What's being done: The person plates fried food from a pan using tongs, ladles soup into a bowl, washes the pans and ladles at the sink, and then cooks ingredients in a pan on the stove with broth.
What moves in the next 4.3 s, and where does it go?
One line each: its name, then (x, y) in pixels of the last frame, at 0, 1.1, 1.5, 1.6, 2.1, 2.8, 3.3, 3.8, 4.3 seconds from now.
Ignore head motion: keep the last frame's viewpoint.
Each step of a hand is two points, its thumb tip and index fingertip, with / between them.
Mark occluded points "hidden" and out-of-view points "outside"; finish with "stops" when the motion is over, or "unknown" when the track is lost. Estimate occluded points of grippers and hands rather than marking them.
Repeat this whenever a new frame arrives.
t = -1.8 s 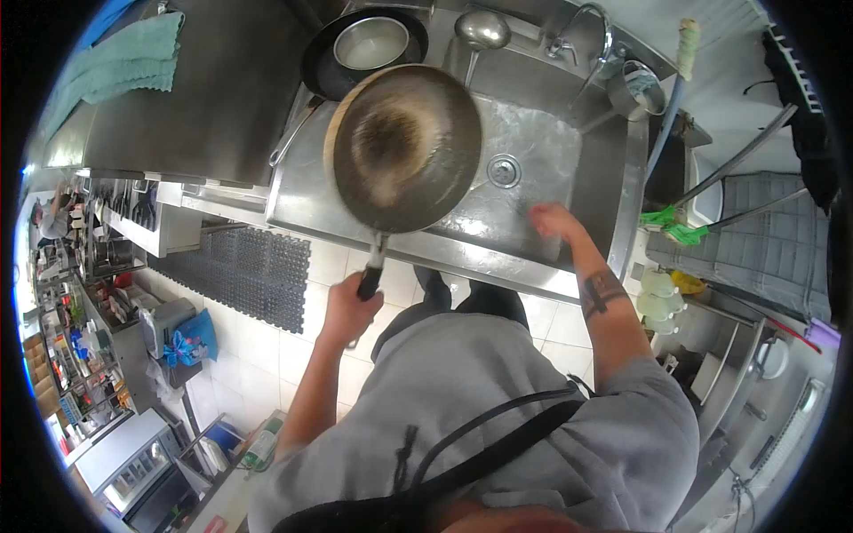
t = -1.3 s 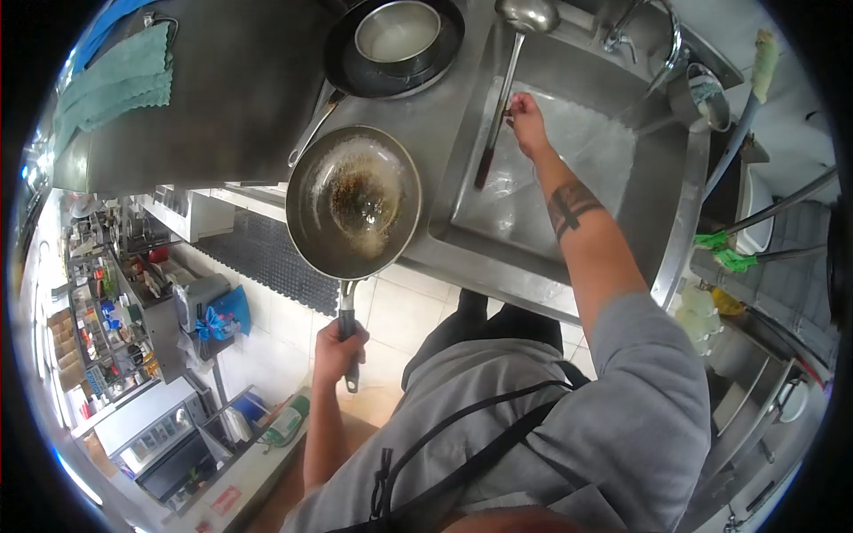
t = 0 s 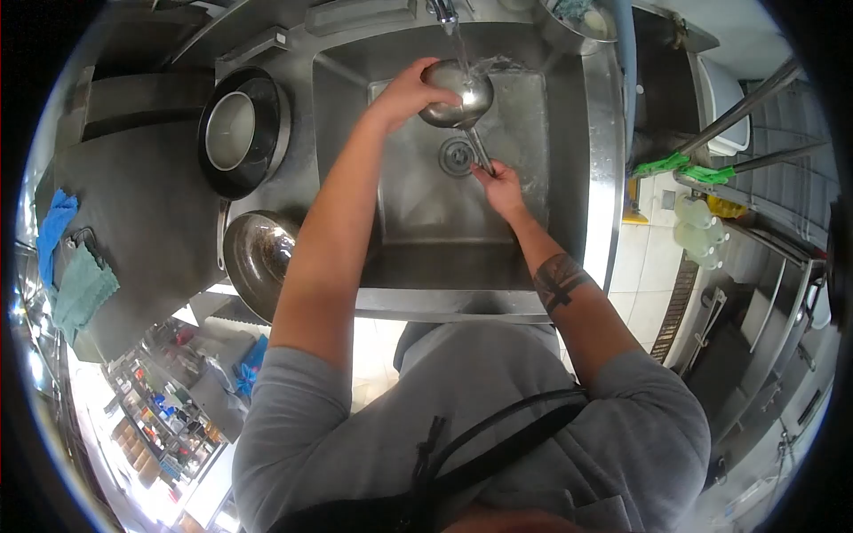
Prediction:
long steel ladle with wooden handle: (477, 144) (481, 136) (476, 129) (476, 128) (472, 131) (460, 121) (461, 117) (458, 146) (478, 145)
left hand: (459, 103)/(439, 65) (463, 90)/(450, 75) (463, 85)/(462, 80) (471, 80)/(469, 83) (482, 95)/(469, 87) (465, 79)/(453, 78) (426, 54)/(427, 66) (433, 75)/(448, 72) (462, 76)/(470, 75)
right hand: (473, 167)/(474, 173) (472, 147)/(476, 148) (462, 141)/(463, 133) (462, 143)/(463, 135) (452, 148)/(454, 146) (435, 134)/(440, 133) (449, 111)/(451, 96) (412, 59)/(412, 64) (470, 153)/(472, 148)

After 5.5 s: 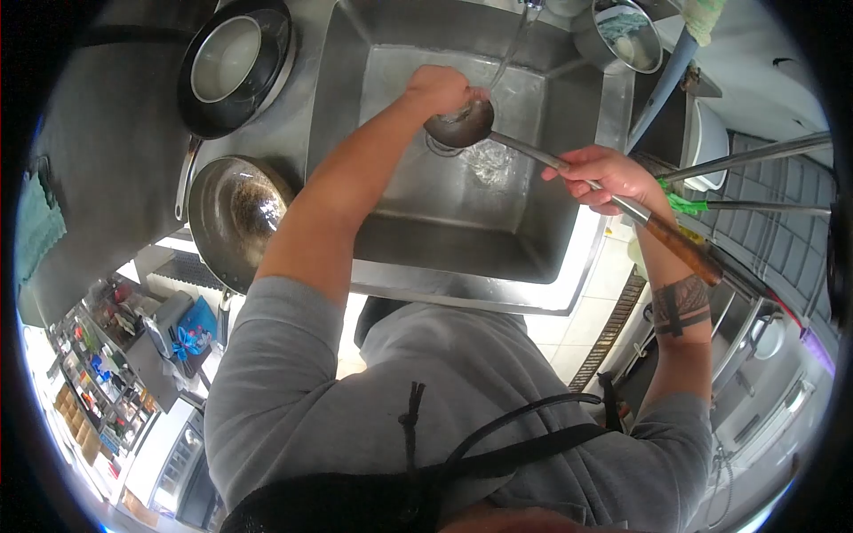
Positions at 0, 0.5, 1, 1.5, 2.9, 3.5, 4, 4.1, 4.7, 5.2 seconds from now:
worn frying pan with black handle: (243, 221) (243, 221) (243, 221) (243, 221) (347, 195) (190, 335) (165, 332) (151, 324) (106, 246) (106, 233)
long steel ladle with wooden handle: (549, 160) (562, 155) (546, 178) (551, 198) (553, 358) (194, 324) (131, 349) (123, 332) (41, 287) (40, 263)
left hand: (482, 103)/(457, 96) (493, 96)/(491, 83) (514, 24)/(518, 22) (489, 56)/(488, 47) (301, 303)/(294, 310) (241, 398)/(245, 398) (199, 368)/(202, 368) (182, 359)/(185, 359) (119, 288)/(122, 287) (124, 276)/(127, 274)
right hand: (562, 171)/(549, 178) (575, 164)/(561, 171) (558, 220)/(561, 195) (559, 254)/(563, 218) (507, 368)/(508, 372) (252, 365)/(259, 365) (159, 367)/(158, 362) (148, 349)/(148, 345) (49, 294)/(44, 281) (42, 277)/(41, 264)

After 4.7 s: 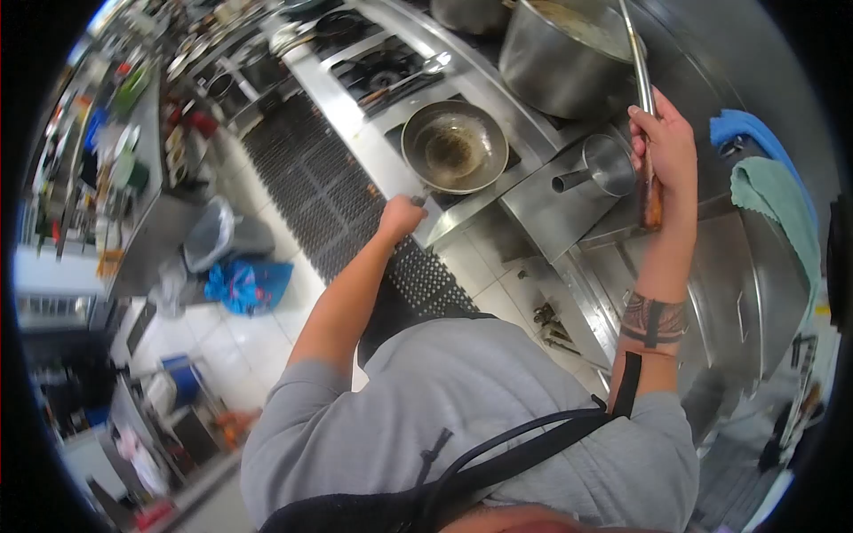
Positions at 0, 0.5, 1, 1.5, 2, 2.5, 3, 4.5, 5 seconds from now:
long steel ladle with wooden handle: (641, 73) (569, 14) (562, 3) (569, 15) (560, 14) (581, 18) (608, 23) (488, 186) (593, 40)
left hand: (425, 214)/(413, 215) (364, 178)/(358, 179) (355, 156)/(354, 148) (356, 158)/(357, 154) (364, 168)/(365, 168) (318, 205)/(317, 208) (290, 253)/(291, 254) (300, 275)/(298, 279) (309, 199)/(310, 202)
right hand: (631, 108)/(633, 85) (583, 29)/(584, 29) (568, 19)/(577, 18) (573, 32)/(582, 32) (566, 30)/(572, 35) (597, 7)/(585, 21) (634, 12)/(617, 26) (479, 239)/(494, 217) (596, 70)/(605, 71)

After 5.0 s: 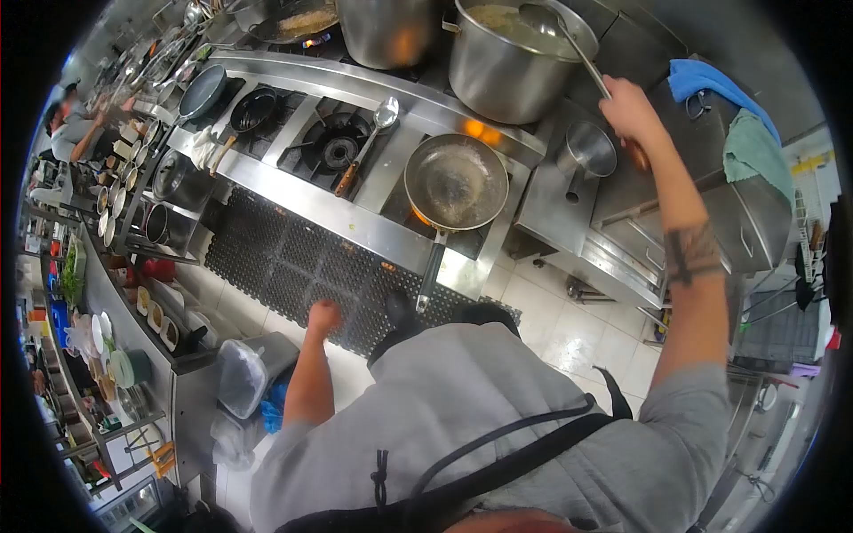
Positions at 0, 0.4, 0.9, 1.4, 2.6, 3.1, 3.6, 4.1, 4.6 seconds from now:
long steel ladle with wooden handle: (589, 69) (591, 48) (634, 45) (597, 183) (581, 51) (593, 21) (639, 66) (533, 232) (603, 123)
left hand: (338, 309)/(339, 310) (367, 368)/(369, 368) (394, 385)/(395, 385) (398, 390)/(396, 390) (379, 368)/(379, 367) (380, 387)/(379, 388) (385, 367)/(384, 366) (385, 386)/(385, 386) (387, 377)/(388, 377)
right hand: (604, 104)/(607, 98) (607, 37)/(595, 42) (681, 39)/(671, 49) (634, 173)/(607, 192) (585, 45)/(589, 47) (635, 12)/(609, 20) (681, 64)/(646, 75) (552, 241)/(552, 247) (611, 186)/(617, 149)

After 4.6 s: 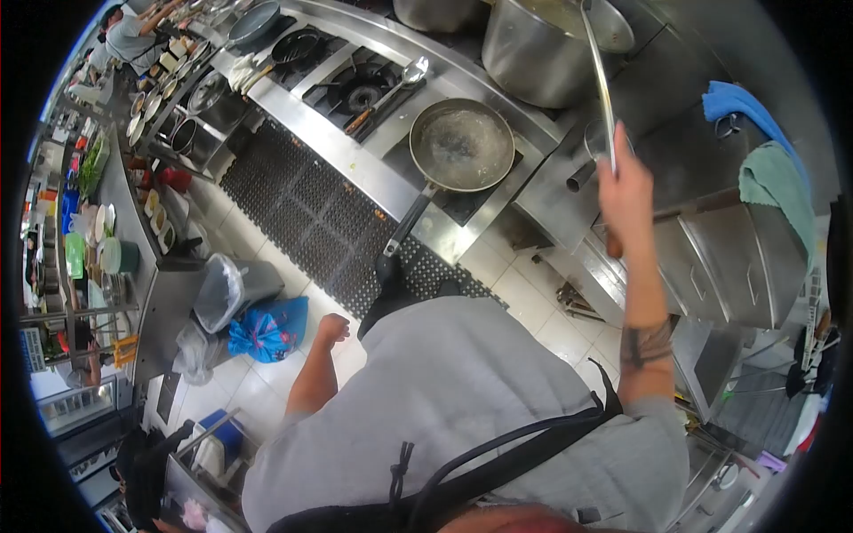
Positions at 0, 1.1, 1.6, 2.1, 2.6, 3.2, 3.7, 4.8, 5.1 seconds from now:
long steel ladle with wooden handle: (604, 96) outside (474, 165) (462, 194) (460, 82) (456, 1) hidden (258, 15) (270, 22)
steel ingredient bowl: hidden hidden hidden hidden hidden (97, 246) (99, 249) (104, 250) (110, 231)
bunch of leafy greens: hidden hidden hidden hidden hidden (97, 232) (99, 234) (111, 246) (117, 227)
left hand: (346, 321)/(348, 321) (331, 332)/(334, 332) (298, 331)/(301, 330) (262, 301)/(264, 302) (269, 267)/(269, 265) (179, 228)/(182, 228) (107, 237)/(112, 235) (108, 246)/(117, 243) (111, 211)/(126, 210)
right hand: (602, 163)/(617, 128) (684, 0)/(639, 2) (518, 173)/(489, 177) (472, 212)/(479, 210) (671, 48)/(643, 49) (439, 26)/(454, 33) outside (261, 31)/(258, 41) (273, 36)/(269, 44)

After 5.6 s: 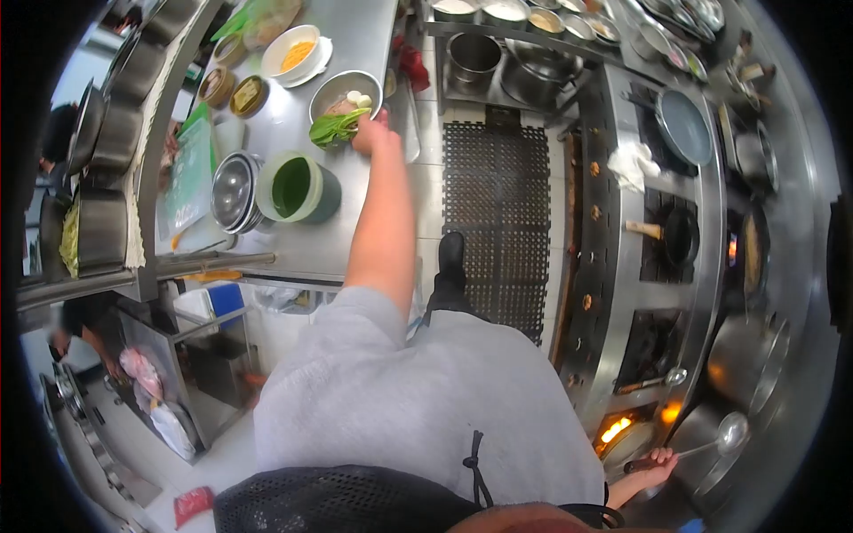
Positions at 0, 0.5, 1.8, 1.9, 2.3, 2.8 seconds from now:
long steel ladle with wooden handle: (690, 452) (616, 498) (625, 492) (633, 466) (627, 317) (579, 150)
steel ingredient bowl: (346, 103) (656, 340) (679, 422) (654, 359) (311, 132) (220, 185)
bunch of leafy greens: (336, 127) (652, 320) (630, 469) (630, 469) hidden hidden
left hand: (365, 114)/(366, 116) (632, 331)/(634, 322) (665, 399)/(667, 392) (631, 347)/(629, 340) (322, 165)/(328, 161) (224, 168)/(237, 160)
right hand: (680, 455)/(670, 457) (591, 515)/(601, 506) (583, 500)/(600, 497) (589, 485)/(607, 478) (600, 375)/(618, 347) (580, 240)/(590, 203)

